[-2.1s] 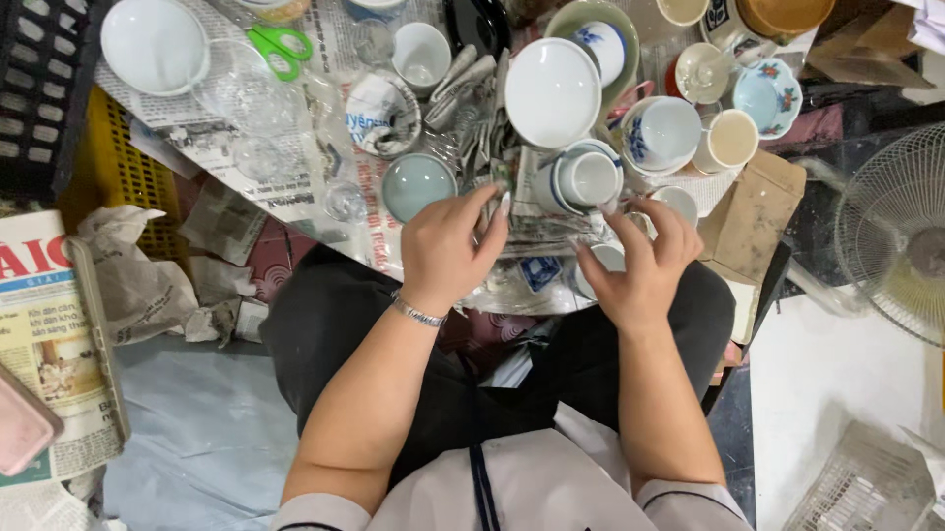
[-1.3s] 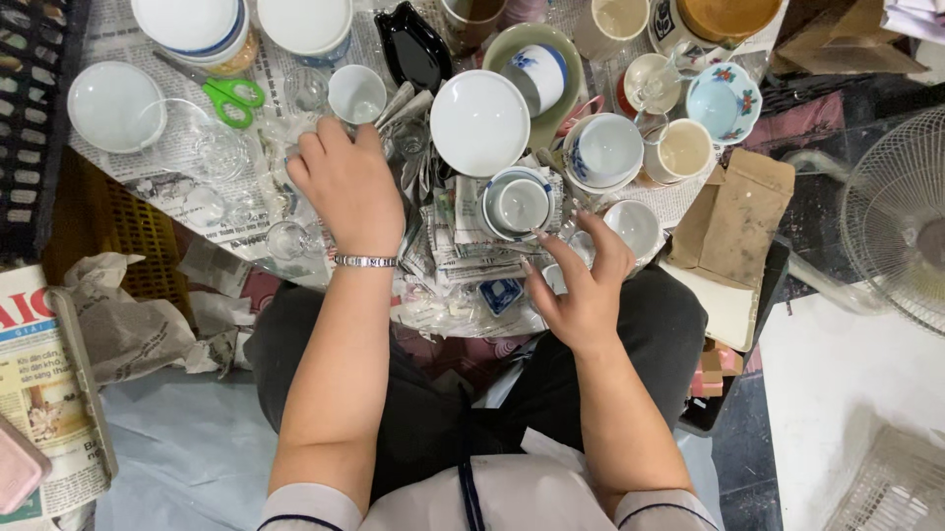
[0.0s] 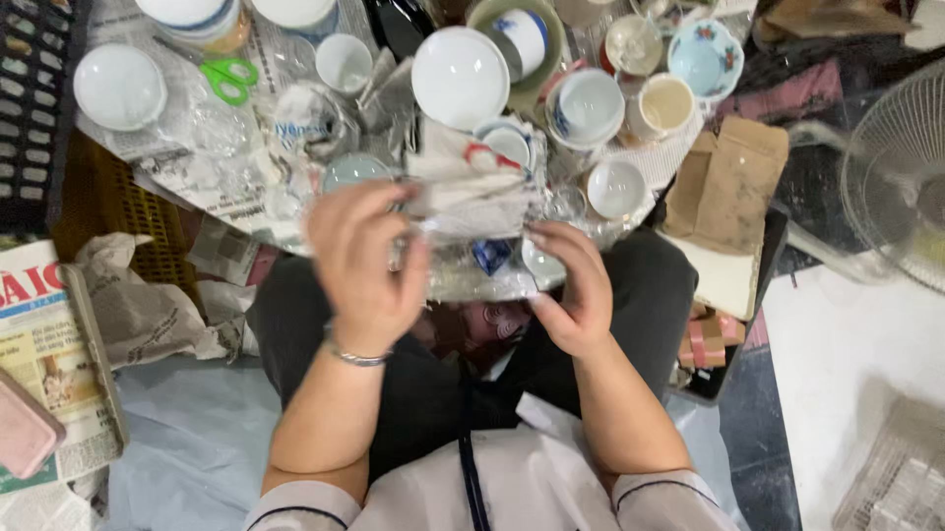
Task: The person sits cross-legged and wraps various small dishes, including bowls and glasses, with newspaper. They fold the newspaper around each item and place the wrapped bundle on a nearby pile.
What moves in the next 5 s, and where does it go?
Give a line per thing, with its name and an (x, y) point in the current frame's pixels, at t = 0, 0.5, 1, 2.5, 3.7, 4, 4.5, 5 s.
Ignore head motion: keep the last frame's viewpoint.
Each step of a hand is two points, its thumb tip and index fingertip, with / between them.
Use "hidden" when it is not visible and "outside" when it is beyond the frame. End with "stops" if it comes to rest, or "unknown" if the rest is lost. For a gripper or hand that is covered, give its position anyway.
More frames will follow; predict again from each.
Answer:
newspaper sheet: (465, 189) (528, 366) (534, 388) (552, 400) (633, 392) (654, 376) (632, 376) (609, 396)
left hand: (420, 234)/(398, 228) (522, 426)/(517, 397) (504, 441)/(501, 436) (478, 430)/(478, 433) (618, 452)/(631, 426) (619, 439)/(643, 414) (654, 432)/(673, 376) (489, 357)/(485, 335)
right hand: (525, 296)/(542, 243) (564, 373)/(527, 334) (571, 386)/(554, 373) (661, 395)/(672, 396) (747, 322)/(754, 322) (749, 310)/(756, 311) (586, 516)/(587, 494) (585, 408)/(613, 363)

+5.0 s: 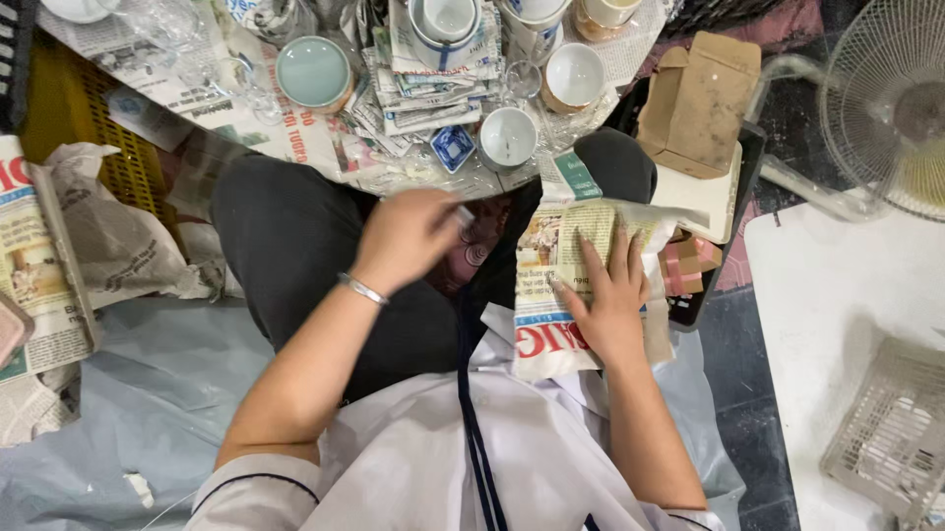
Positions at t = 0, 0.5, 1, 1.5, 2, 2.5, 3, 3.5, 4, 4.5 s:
newspaper sheet: (583, 280) (585, 279) (591, 275) (582, 283) (581, 281) (580, 281) (584, 255) (591, 263) (590, 291) (590, 266)
clear drinking glass: (151, 24) (151, 24) (151, 24) (151, 24) (151, 24) (179, 15) (387, 156) (606, 305) (600, 305) (594, 305)
small grey-green saucer: (313, 72) (314, 74) (332, 99) (325, 76) (325, 58) stops
left hand: (459, 223)/(456, 205) (304, 79)/(323, 107) (322, 118)/(339, 135) (309, 82)/(338, 115) outside outside unknown
right hand: (558, 287)/(584, 241) (560, 286)/(589, 240) (559, 283)/(587, 238) (559, 283)/(586, 240) (560, 287)/(586, 247) (559, 282)/(586, 242) (559, 268)/(588, 226) (609, 278)/(634, 233) (603, 365)/(603, 318) (610, 326)/(614, 276)

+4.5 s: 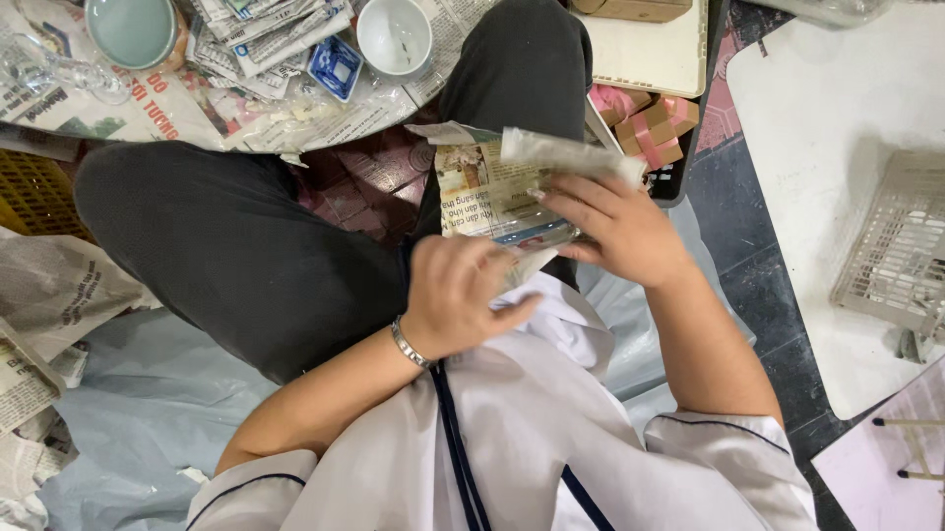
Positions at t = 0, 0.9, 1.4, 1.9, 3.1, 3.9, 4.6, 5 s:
newspaper sheet: (517, 195) (556, 221) (549, 228) (534, 247) (535, 229) (485, 304) (481, 285) (494, 347)
clear drinking glass: (534, 236) (562, 251) hidden hidden hidden (499, 317) hidden hidden
left hand: (534, 290)/(513, 247) (543, 254)/(544, 229) (531, 211)/(517, 216) (525, 243)/(517, 219) (469, 226)/(456, 168) (503, 344)/(476, 226) (506, 348)/(478, 235) (477, 401)/(513, 297)
right hand: (559, 254)/(548, 199) (570, 310)/(581, 261) (543, 281)/(556, 216) (539, 309)/(537, 227) (523, 274)/(540, 198) (505, 277)/(507, 217) (513, 346)/(520, 315) (524, 327)/(453, 255)

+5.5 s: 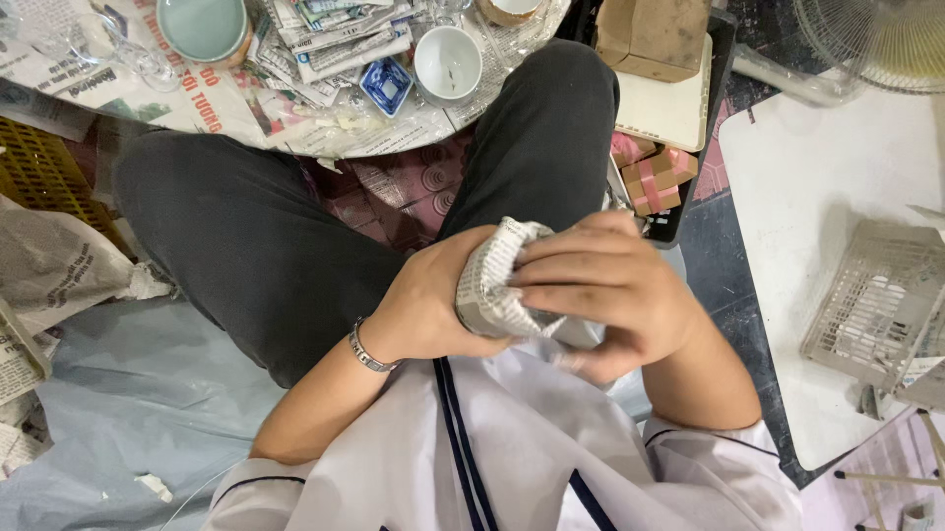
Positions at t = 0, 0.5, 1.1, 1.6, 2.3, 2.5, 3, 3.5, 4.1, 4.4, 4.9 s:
newspaper sheet: (499, 283) (507, 240) (531, 197) (524, 228) (499, 195) (499, 209) (507, 251) (520, 251) (532, 222) (530, 220) (520, 202)
clear drinking glass: hidden hidden hidden hidden (496, 194) (496, 209) (516, 212) (514, 214) (523, 208) (521, 204) hidden
left hand: (516, 337)/(506, 231) (500, 278)/(505, 195) (516, 230)/(538, 155) (528, 267)/(521, 186) (522, 192)/(532, 173) (533, 195)/(558, 179) (489, 342)/(499, 321) (513, 236)/(499, 148) (551, 234)/(506, 168) stops
right hand: (546, 345)/(531, 295) (562, 230)/(580, 204) (575, 228)/(597, 165) (543, 269)/(544, 178) (526, 243)/(541, 164) (530, 222)/(528, 162) (527, 245)/(529, 173) (524, 248)/(526, 176) (534, 237)/(547, 173) (541, 304)/(592, 259) (522, 251)/(545, 187)

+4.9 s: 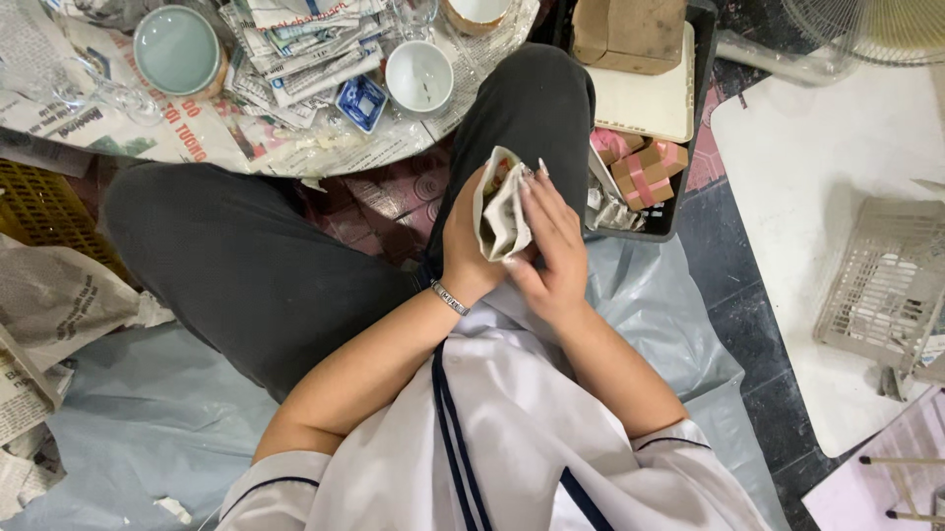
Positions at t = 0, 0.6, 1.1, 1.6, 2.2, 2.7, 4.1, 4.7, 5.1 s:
newspaper sheet: (503, 207) (520, 221) (525, 224) (520, 232) (544, 207) (505, 243) (524, 213) (523, 213) (497, 219)
left hand: (537, 235)/(496, 173) (485, 242)/(530, 196) (539, 244)/(538, 213) (547, 253)/(523, 175) (520, 253)/(488, 164) (527, 250)/(503, 176) (535, 253)/(511, 180) (536, 249)/(517, 182) (511, 258)/(475, 160)
right hand: (508, 255)/(527, 190) (529, 230)/(567, 189) (566, 241)/(580, 163) (499, 244)/(517, 178) (552, 211)/(563, 172) (576, 209)/(529, 183) (513, 251)/(531, 240) (498, 255)/(523, 213) (501, 235)/(512, 192)

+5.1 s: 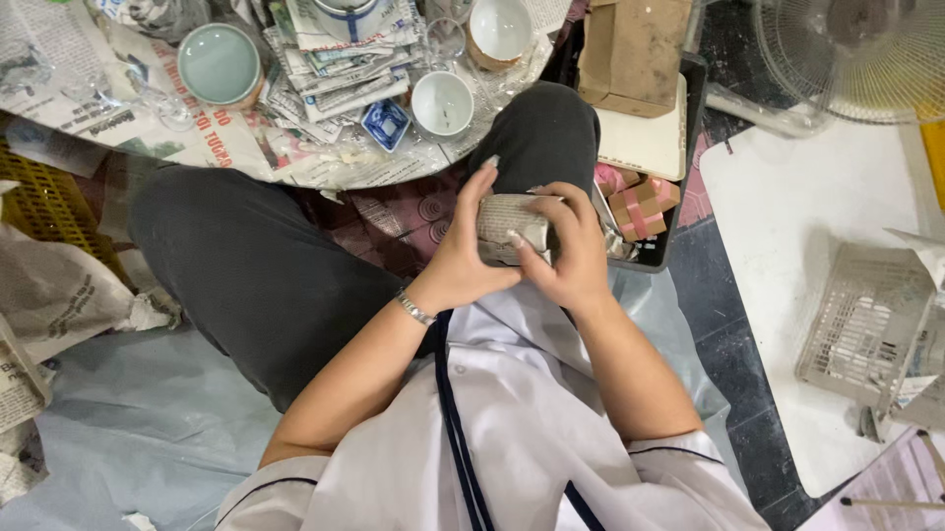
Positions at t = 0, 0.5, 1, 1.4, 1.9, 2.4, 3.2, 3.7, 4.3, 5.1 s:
newspaper sheet: (514, 229) (497, 247) (490, 257) (447, 233) (394, 232) (419, 261) (498, 156) outside outside (146, 40)
left hand: (524, 267)/(496, 173) (462, 335)/(441, 216) (506, 287)/(482, 220) (433, 219)/(421, 198) (357, 197)/(387, 179) (382, 202)/(412, 191) (349, 177)/(412, 170) (429, 198)/(448, 186) (445, 206)/(453, 196) (439, 218)/(457, 208)
right hand: (516, 244)/(530, 204) (527, 227)/(526, 204) (517, 226)/(505, 218) (483, 208)/(467, 181) (408, 277)/(353, 182) (424, 271)/(374, 206) (507, 126)/(481, 111) outside outside (131, 3)/(112, 17)

